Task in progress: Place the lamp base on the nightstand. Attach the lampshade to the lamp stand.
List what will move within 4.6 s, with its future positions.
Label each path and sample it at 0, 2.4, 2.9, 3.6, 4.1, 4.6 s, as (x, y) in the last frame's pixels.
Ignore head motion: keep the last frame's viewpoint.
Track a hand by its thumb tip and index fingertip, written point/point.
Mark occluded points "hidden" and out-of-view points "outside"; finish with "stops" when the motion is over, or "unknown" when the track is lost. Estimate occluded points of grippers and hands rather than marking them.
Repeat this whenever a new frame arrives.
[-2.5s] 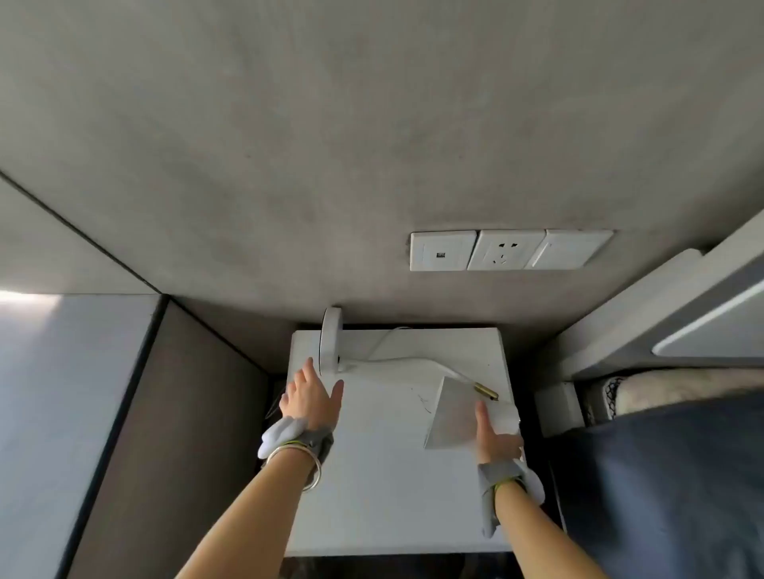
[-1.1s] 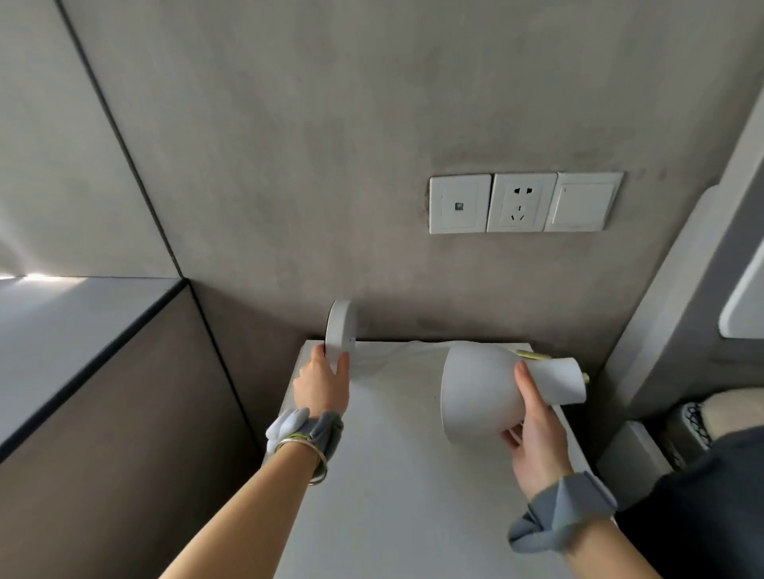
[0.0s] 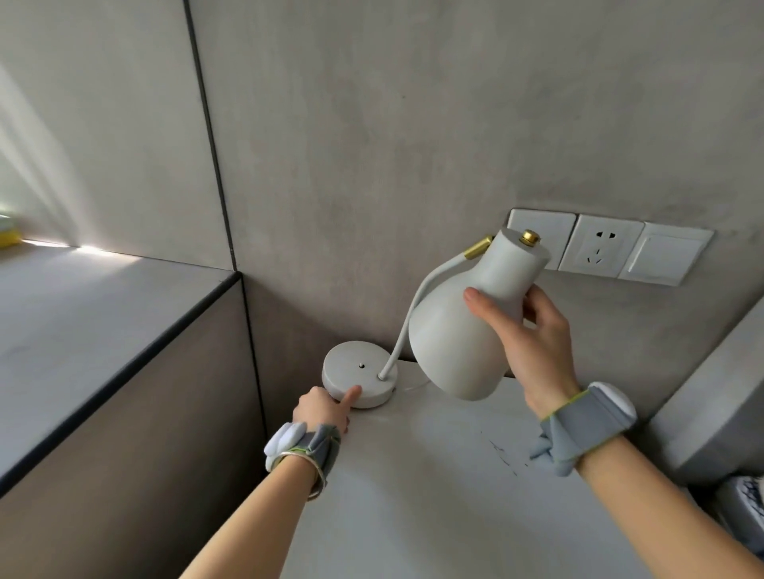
white gooseneck desk lamp: (468, 328) (556, 397) (631, 436) (704, 493) (699, 488) (720, 502)
left hand: (356, 384)/(343, 419) (395, 431)/(360, 371) (451, 469)/(408, 405) (499, 500)/(445, 430) (502, 501)/(445, 426) (617, 488)/(563, 423)
right hand: (469, 292)/(485, 283) (397, 446)/(410, 386) (467, 487)/(480, 419) (514, 528)/(514, 444) unknown

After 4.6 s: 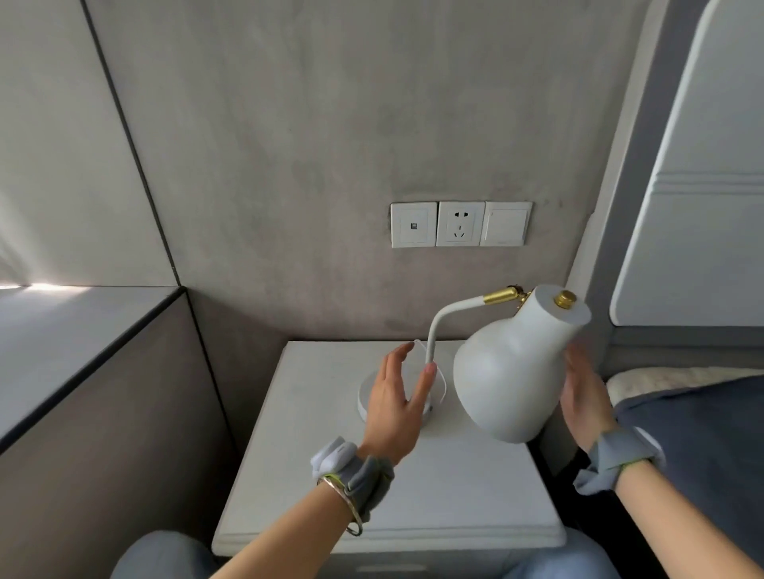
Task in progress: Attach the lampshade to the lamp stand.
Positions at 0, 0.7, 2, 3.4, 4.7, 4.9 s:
white gooseneck desk lamp: (513, 370) (521, 369) (485, 351) (457, 328) (436, 332) (455, 342)
left hand: (432, 364)/(414, 340) (541, 344)/(497, 314) (475, 268)/(460, 322) (434, 274)/(453, 312) (395, 358)/(419, 281) (426, 369)/(442, 291)
right hand: (561, 334)/(542, 338) (547, 324)/(519, 320) (481, 250)/(514, 315) (434, 220)/(440, 277) (419, 217)/(425, 292) (498, 234)/(466, 272)

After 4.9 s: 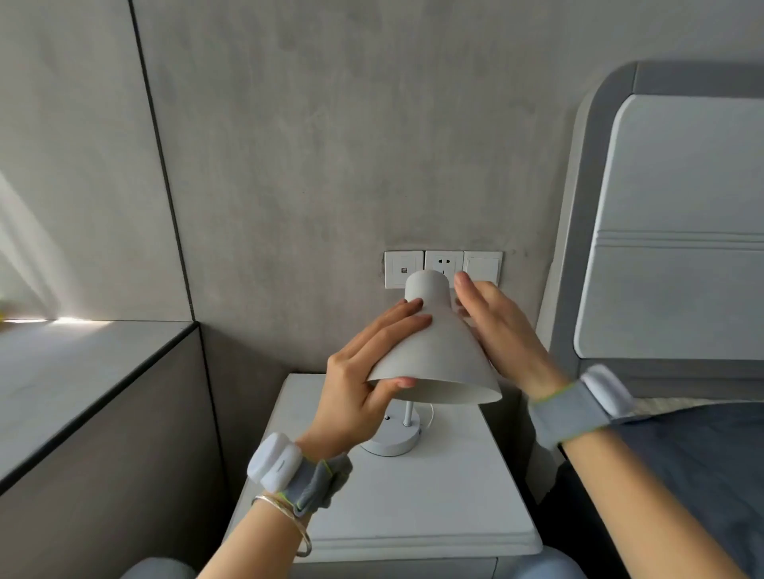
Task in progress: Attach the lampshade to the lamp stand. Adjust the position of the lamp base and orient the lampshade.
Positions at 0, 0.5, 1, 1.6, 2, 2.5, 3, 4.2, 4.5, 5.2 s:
white gooseneck desk lamp: (434, 349) (432, 340) (423, 326) (427, 303) (427, 299) (427, 305) (422, 307) (498, 330) (508, 310) (530, 307)
left hand: (412, 356)/(424, 309) (417, 339)/(424, 297) (408, 296)/(418, 273) (412, 229)/(428, 245) (414, 214)/(412, 274) (400, 225)/(375, 285) (334, 253)/(397, 265) (365, 423)/(361, 416) (361, 424)/(347, 409) (360, 397)/(363, 387)
right hand: (461, 271)/(443, 299) (453, 345)/(438, 299) (446, 296)/(432, 270) (447, 225)/(449, 277) (448, 211)/(498, 259) (479, 206)/(507, 261) (478, 289)/(450, 305) (385, 445)/(385, 420) (382, 452)/(392, 392) (373, 448)/(426, 406)

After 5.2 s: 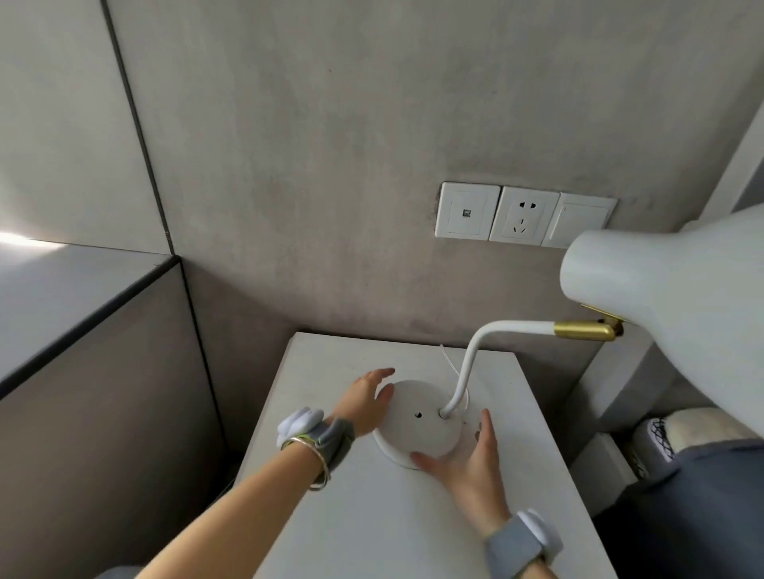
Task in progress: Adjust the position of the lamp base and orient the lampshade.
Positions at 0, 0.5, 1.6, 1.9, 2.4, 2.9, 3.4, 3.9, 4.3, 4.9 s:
white gooseneck desk lamp: (686, 298) (681, 295) (658, 203) (652, 193) (653, 184) (643, 179) (645, 179) (642, 178) (625, 182) (646, 213)
left hand: (390, 383)/(393, 368) (389, 384)/(402, 376) (388, 434)/(372, 411) (412, 462)/(378, 389) (417, 462)/(381, 383) (413, 458)/(380, 384) (417, 384)/(390, 354) (473, 297)/(458, 279) (465, 289)/(451, 283) (461, 287)/(451, 286)
right hand: (407, 460)/(479, 405) (352, 425)/(455, 411) (410, 476)/(417, 392) (410, 477)/(422, 381) (416, 479)/(442, 381) (412, 471)/(439, 376) (454, 398)/(482, 331) (584, 260)/(629, 248) (658, 224)/(679, 205) (758, 264)/(749, 254)

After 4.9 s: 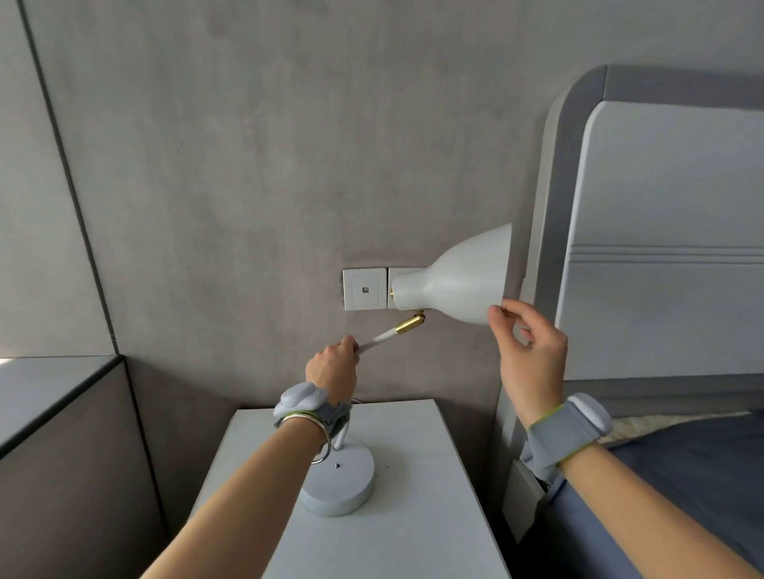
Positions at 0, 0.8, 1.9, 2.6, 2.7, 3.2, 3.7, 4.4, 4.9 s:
white gooseneck desk lamp: (463, 281) (438, 281) (392, 320) (331, 328) (330, 327) (339, 329) (335, 339) (341, 332) (334, 335)
left hand: (354, 348)/(350, 348) (450, 277)/(432, 244) (344, 285)/(373, 256) (255, 278)/(296, 256) (253, 274)/(297, 260) (268, 255)/(320, 256) (260, 268)/(304, 261) (268, 259)/(310, 258) (258, 265)/(298, 259)
right hand: (493, 310)/(489, 304) (430, 339)/(428, 335) (466, 284)/(456, 286) (395, 288)/(388, 297) (388, 280)/(376, 284) (382, 257)/(367, 321) (380, 279)/(335, 323) (380, 265)/(383, 332) (370, 269)/(356, 335)

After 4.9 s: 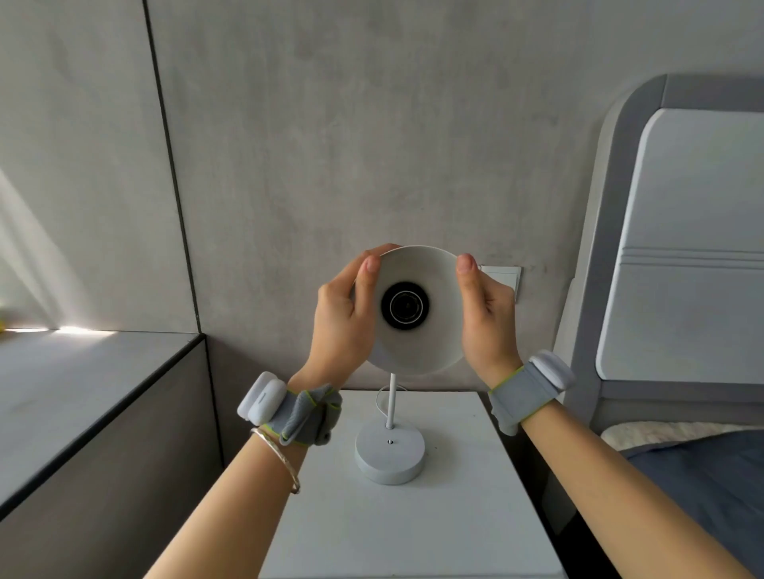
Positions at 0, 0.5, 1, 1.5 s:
left hand: (370, 250)/(405, 245) (371, 266)/(411, 261) (359, 282)/(393, 262) (358, 277)/(395, 259)
right hand: (456, 257)/(451, 307) (462, 270)/(430, 263) (468, 288)/(435, 269) (464, 280)/(432, 263)

